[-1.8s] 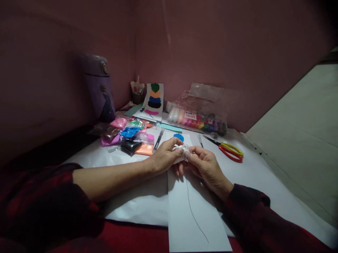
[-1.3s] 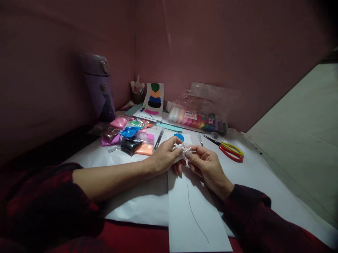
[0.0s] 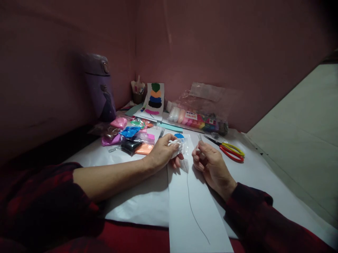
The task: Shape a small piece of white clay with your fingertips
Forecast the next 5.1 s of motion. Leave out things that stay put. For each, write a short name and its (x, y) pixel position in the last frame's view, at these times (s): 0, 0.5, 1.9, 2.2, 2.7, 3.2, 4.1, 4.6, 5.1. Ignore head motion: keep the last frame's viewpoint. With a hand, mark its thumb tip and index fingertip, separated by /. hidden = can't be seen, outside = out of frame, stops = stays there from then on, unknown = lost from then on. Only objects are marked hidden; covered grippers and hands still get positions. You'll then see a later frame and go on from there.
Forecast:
small piece of white clay: hidden hidden (200, 144) (198, 145) (195, 146) (193, 146) (192, 151) (191, 151) hidden
right hand: (198, 140)/(199, 151) (197, 144)/(199, 152) (198, 140)/(198, 151) (202, 138)/(195, 144) (197, 140)/(192, 146) (192, 147)/(190, 142) (192, 147)/(191, 147) (192, 145)/(190, 150) (187, 149)/(187, 148)

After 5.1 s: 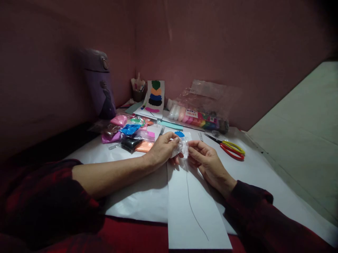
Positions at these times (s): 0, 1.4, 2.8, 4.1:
small clear bag of white clay: (181, 149) (179, 149) (183, 150) (181, 159)
left hand: (183, 138)/(181, 142) (179, 135)/(178, 141) (192, 147)/(183, 145) (191, 149)/(183, 147)
right hand: (187, 147)/(187, 146) (187, 149)/(186, 146) (192, 142)/(193, 151) (189, 146)/(189, 151)

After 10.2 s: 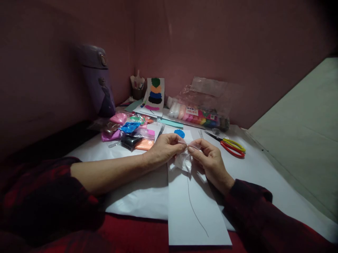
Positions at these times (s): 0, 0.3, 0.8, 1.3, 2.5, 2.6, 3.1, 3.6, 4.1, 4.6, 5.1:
small clear bag of white clay: (183, 161) (184, 161) (184, 162) (184, 163) (186, 158) (186, 157) (185, 162) (185, 155) (175, 129) (163, 127) (153, 125)
left hand: (189, 146)/(184, 146) (190, 146)/(184, 148) (191, 146)/(185, 146) (190, 148)/(185, 147) (187, 142)/(183, 145) (189, 142)/(183, 145) (190, 147)/(184, 148) (187, 140)/(181, 145) (171, 119)/(171, 120) (156, 118)/(161, 107) (191, 138)/(187, 134)

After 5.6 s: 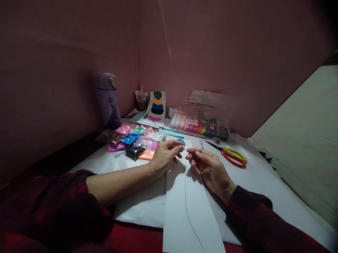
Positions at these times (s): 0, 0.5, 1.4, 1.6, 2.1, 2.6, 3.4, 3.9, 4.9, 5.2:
left hand: (187, 146)/(185, 146) (184, 150)/(184, 149) (183, 144)/(181, 146) (186, 146)/(184, 147) (187, 148)/(184, 149) (188, 150)/(185, 151) (190, 153)/(188, 153) stops
right hand: (194, 151)/(188, 150) (198, 151)/(190, 147) (199, 153)/(192, 145) (199, 154)/(193, 146) (199, 152)/(193, 147) (198, 151)/(193, 147) (199, 154)/(198, 154) (196, 154)/(197, 155) (194, 159)/(192, 159) (192, 157)/(191, 157)

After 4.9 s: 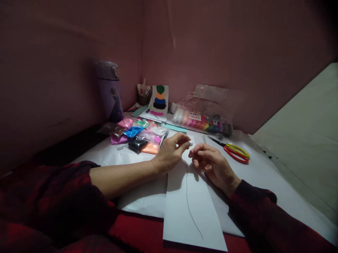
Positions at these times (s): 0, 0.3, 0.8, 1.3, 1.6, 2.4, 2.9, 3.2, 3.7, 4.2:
small piece of white clay: (191, 143) (191, 145) (190, 148) stops
left hand: (192, 143)/(190, 145) (192, 145)/(191, 146) (192, 150)/(191, 148) (192, 151)/(191, 152) (190, 150)/(189, 151) (193, 149)/(191, 144) (191, 148)/(191, 148) stops
right hand: (197, 153)/(195, 153) (196, 151)/(195, 151) (190, 148)/(192, 152) (190, 148)/(192, 151) (191, 149)/(193, 151) (193, 147)/(193, 148) (190, 151)/(193, 146) (189, 148)/(193, 150) (191, 148)/(196, 147) (191, 147)/(193, 150)

